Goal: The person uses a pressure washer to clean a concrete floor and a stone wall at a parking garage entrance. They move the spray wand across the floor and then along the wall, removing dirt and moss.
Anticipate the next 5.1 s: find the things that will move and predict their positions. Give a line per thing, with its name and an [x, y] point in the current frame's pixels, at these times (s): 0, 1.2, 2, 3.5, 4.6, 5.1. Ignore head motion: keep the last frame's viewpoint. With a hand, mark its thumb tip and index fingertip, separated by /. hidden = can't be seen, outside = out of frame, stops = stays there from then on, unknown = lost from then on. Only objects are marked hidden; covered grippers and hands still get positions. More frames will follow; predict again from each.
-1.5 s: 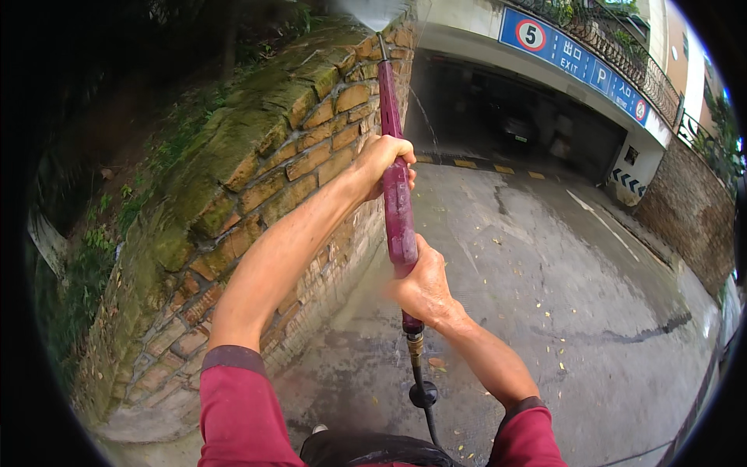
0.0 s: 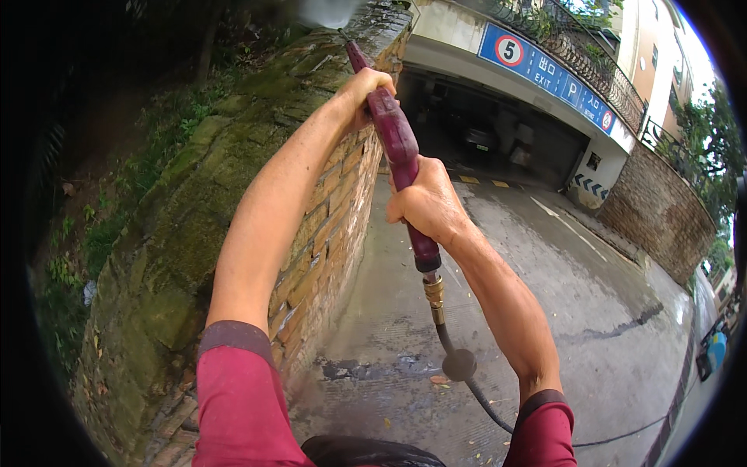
maroon pressure washer spray wand: [391, 126] [419, 120] [520, 334] outside hidden outside
left hand: [394, 90]/[388, 93] [435, 96]/[424, 98] [497, 214]/[488, 226] [238, 440]/[232, 404] outside [168, 459]/[165, 430]
right hand: [393, 210]/[404, 192] [406, 183]/[414, 173] outside/[520, 454] unknown

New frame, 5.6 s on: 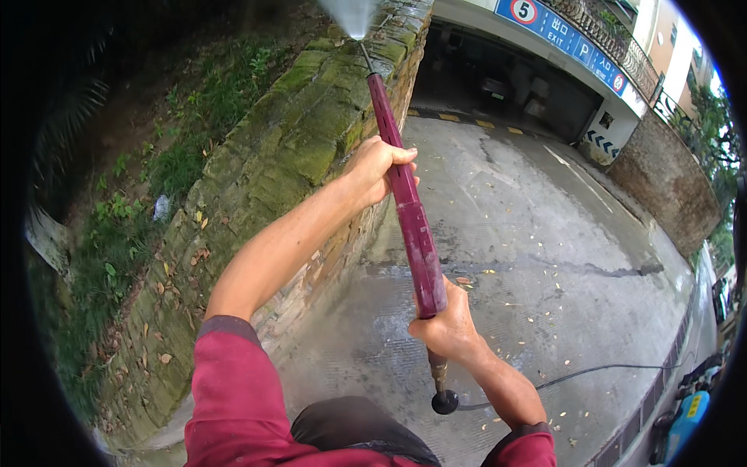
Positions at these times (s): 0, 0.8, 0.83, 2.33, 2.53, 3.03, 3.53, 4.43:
maroon pressure washer spray wand: [407, 198] [363, 125] [360, 126] [302, 201] [306, 251] [262, 211] [273, 218] [303, 273]
left hand: [410, 150]/[402, 146] [378, 98]/[375, 95] [374, 99]/[370, 96] [316, 158]/[317, 147] [318, 207]/[318, 190] [276, 169]/[282, 151] [289, 176]/[296, 160] [322, 223]/[326, 200]
right hand: [415, 314]/[418, 293] [360, 220]/[368, 201] [355, 221]/[363, 200] [305, 334]/[310, 309] [316, 395]/[322, 369] [271, 338]/[278, 314] [267, 343]/[278, 315] [294, 399]/[305, 371]

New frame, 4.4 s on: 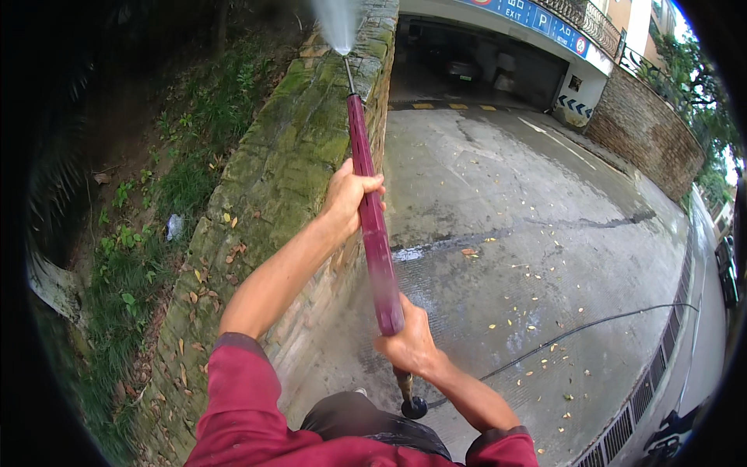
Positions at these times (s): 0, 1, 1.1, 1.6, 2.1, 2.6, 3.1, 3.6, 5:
maroon pressure washer spray wand: [371, 215] [385, 204] [385, 212] [363, 132] [359, 124] [359, 88] [373, 77] [449, 131] [464, 261]
left hand: [378, 176]/[374, 161] [401, 179]/[392, 156] [400, 187]/[387, 163] [368, 95]/[371, 92] [357, 104]/[362, 100] [353, 58]/[359, 61] [373, 57]/[376, 57] [448, 109]/[437, 103] [445, 177]/[446, 183]
right hand: [379, 332]/[384, 303] [374, 317]/[381, 292] [373, 327]/[380, 301] [357, 212]/[364, 195] [359, 200]/[365, 184] [359, 128]/[364, 119] [371, 115]/[376, 108] [446, 195]/[450, 184] [467, 397]/[475, 384]

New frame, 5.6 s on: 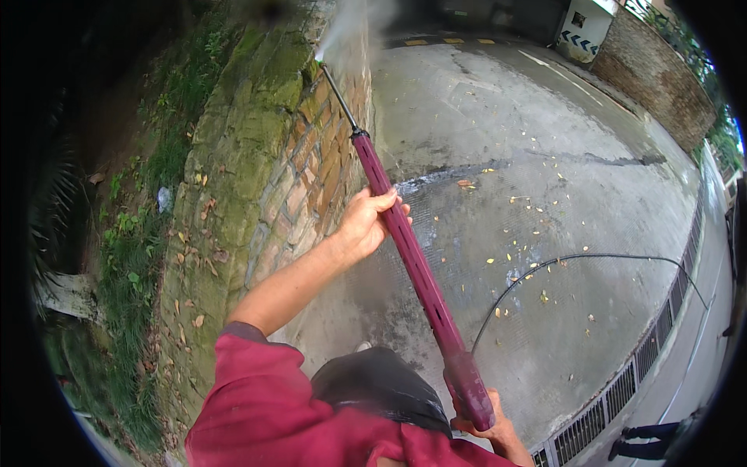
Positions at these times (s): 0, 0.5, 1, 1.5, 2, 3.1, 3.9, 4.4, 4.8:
maroon pressure washer spray wand: [412, 257] [414, 293] [376, 375] [397, 419] outside outside outside outside outside
left hand: [392, 188]/[393, 191] [390, 216]/[390, 214] [357, 276]/[368, 280] [368, 357]/[375, 358] [424, 416]/[424, 413] outside outside outside outside
right hand: [456, 420]/[454, 401] [451, 436]/[450, 413] outside/[409, 464] outside outside outside outside outside outside

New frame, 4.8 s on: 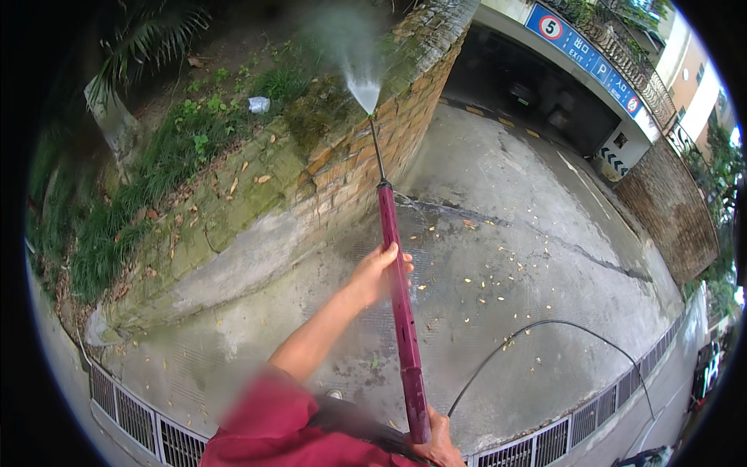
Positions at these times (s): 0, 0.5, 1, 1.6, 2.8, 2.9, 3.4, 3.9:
maroon pressure washer spray wand: [400, 301] [405, 250] [425, 207] [388, 148] [397, 148] [394, 141] [377, 114] [378, 110]
left hand: [395, 243]/[402, 246] [422, 240]/[411, 218] [439, 200]/[433, 183] [402, 139]/[399, 129] [408, 139]/[406, 139] [405, 131]/[403, 130] [388, 102]/[386, 100] [389, 96]/[386, 96]
right hand: [408, 426]/[413, 413] [393, 380]/[404, 367] [413, 314]/[423, 300] [366, 226]/[376, 214] [388, 218]/[393, 208] [387, 207]/[392, 198] [367, 166]/[372, 159] [372, 154]/[375, 148]

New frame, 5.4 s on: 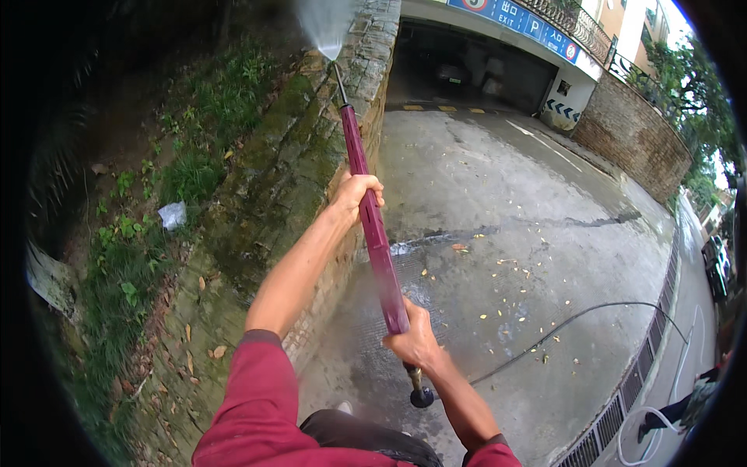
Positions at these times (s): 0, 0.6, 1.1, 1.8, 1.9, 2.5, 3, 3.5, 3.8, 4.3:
maroon pressure washer spray wand: [372, 222] [385, 235] [425, 287] [453, 361] [448, 364] [436, 302] [426, 297] [413, 328] [389, 290] [369, 309]
left hand: [380, 186]/[372, 176] [393, 198]/[388, 189] [435, 263]/[415, 240] [467, 342]/[440, 310] [465, 348]/[439, 316] [450, 263]/[437, 243] [433, 254]/[427, 253] [415, 288]/[406, 281] [390, 235]/[383, 231] [367, 237]/[363, 243]
right hand: [393, 331]/[391, 308] [397, 344]/[397, 324] [447, 419]/[448, 396] outside/[480, 463] outside/[478, 464] [436, 429]/[444, 414] [441, 418]/[447, 400] [451, 452]/[455, 432] [426, 410]/[424, 388] [412, 437]/[410, 409]

